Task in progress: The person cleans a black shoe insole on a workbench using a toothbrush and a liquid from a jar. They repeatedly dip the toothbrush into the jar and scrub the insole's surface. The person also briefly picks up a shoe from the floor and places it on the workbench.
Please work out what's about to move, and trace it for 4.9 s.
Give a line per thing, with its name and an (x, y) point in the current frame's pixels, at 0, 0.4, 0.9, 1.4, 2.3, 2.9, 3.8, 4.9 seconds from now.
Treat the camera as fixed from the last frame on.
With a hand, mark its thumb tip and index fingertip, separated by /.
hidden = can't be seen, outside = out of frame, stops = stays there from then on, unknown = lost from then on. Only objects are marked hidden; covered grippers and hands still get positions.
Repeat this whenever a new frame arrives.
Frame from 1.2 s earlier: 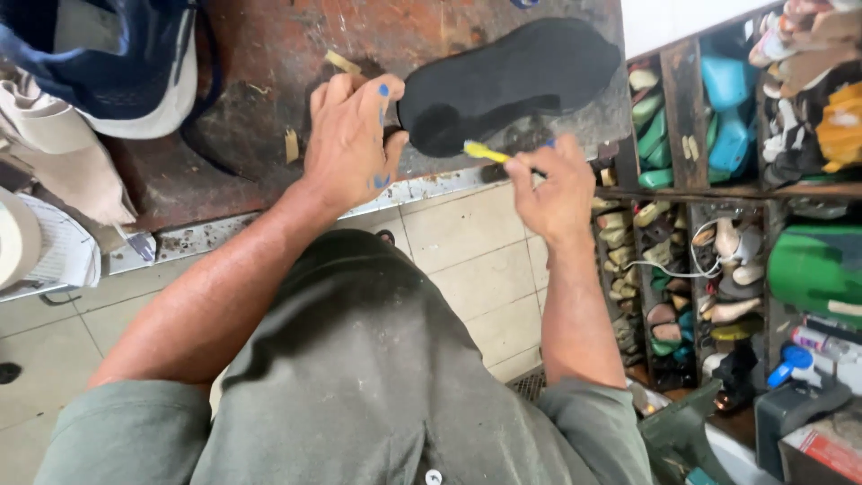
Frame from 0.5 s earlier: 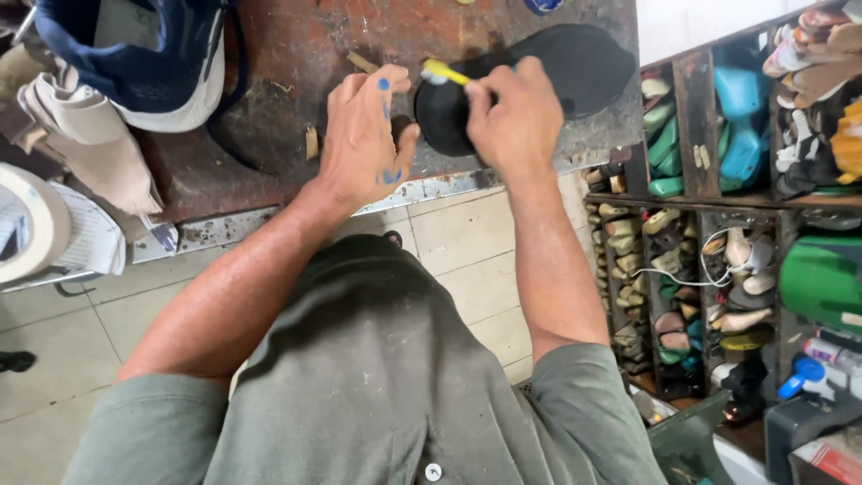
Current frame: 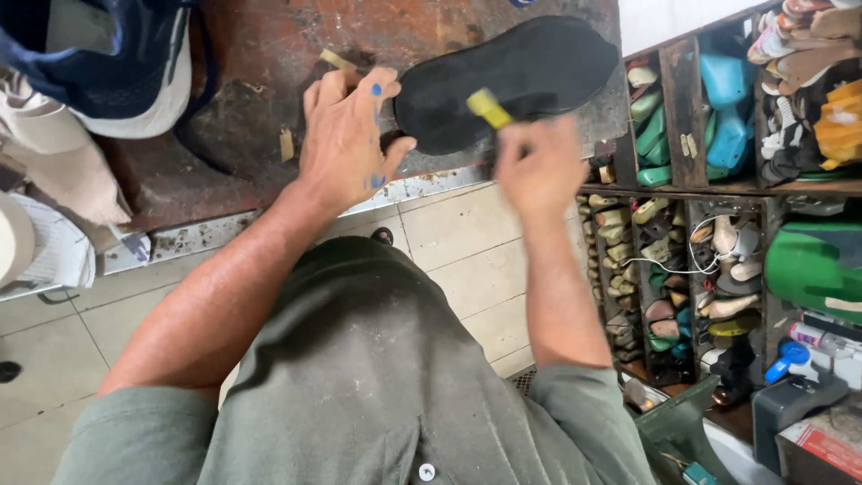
yellow toothbrush: (501, 121) (501, 140) (602, 118) (596, 121) (528, 50) (549, 109) (544, 97) (530, 208)
left hand: (408, 144)/(392, 84) (409, 146)/(392, 81) (409, 145)/(393, 82) (406, 145)/(391, 85) (409, 140)/(394, 85) (403, 142)/(393, 83) (408, 141)/(391, 78) (436, 162)/(416, 71)
right hand: (510, 133)/(513, 150) (537, 139)/(534, 160) (602, 127)/(599, 148) (603, 132)/(598, 150) (533, 66)/(536, 90) (572, 111)/(576, 132) (568, 94)/(574, 117) (542, 217)/(540, 221)

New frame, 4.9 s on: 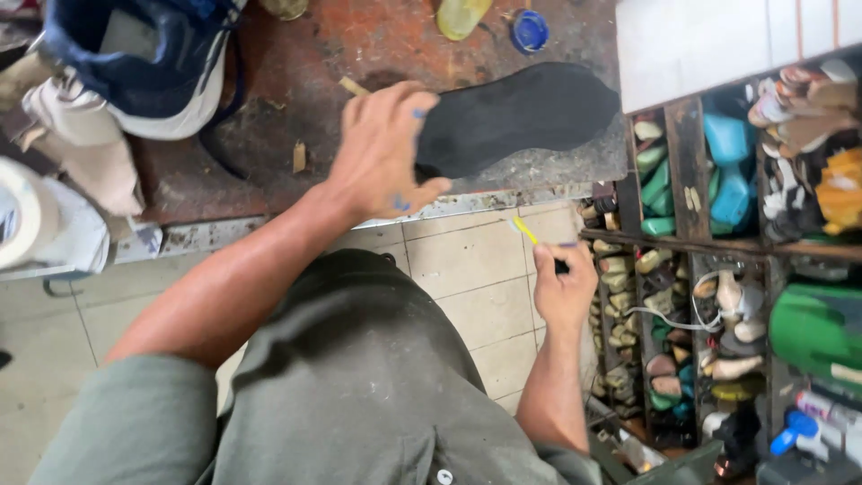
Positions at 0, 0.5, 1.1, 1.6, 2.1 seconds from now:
black shoe insole: (512, 117) (480, 123) (336, 142) (339, 144) (96, 337)
yellow toothbrush: (532, 238) (576, 250) (502, 108) (488, 89) (485, 98)
left hand: (444, 184)/(434, 99) (440, 205)/(460, 91) (314, 240)/(275, 142) (343, 224)/(293, 120) outside
right hand: (543, 248)/(541, 252) (584, 259)/(588, 260) (508, 123)/(515, 113) (501, 106)/(512, 93) (510, 98)/(533, 81)

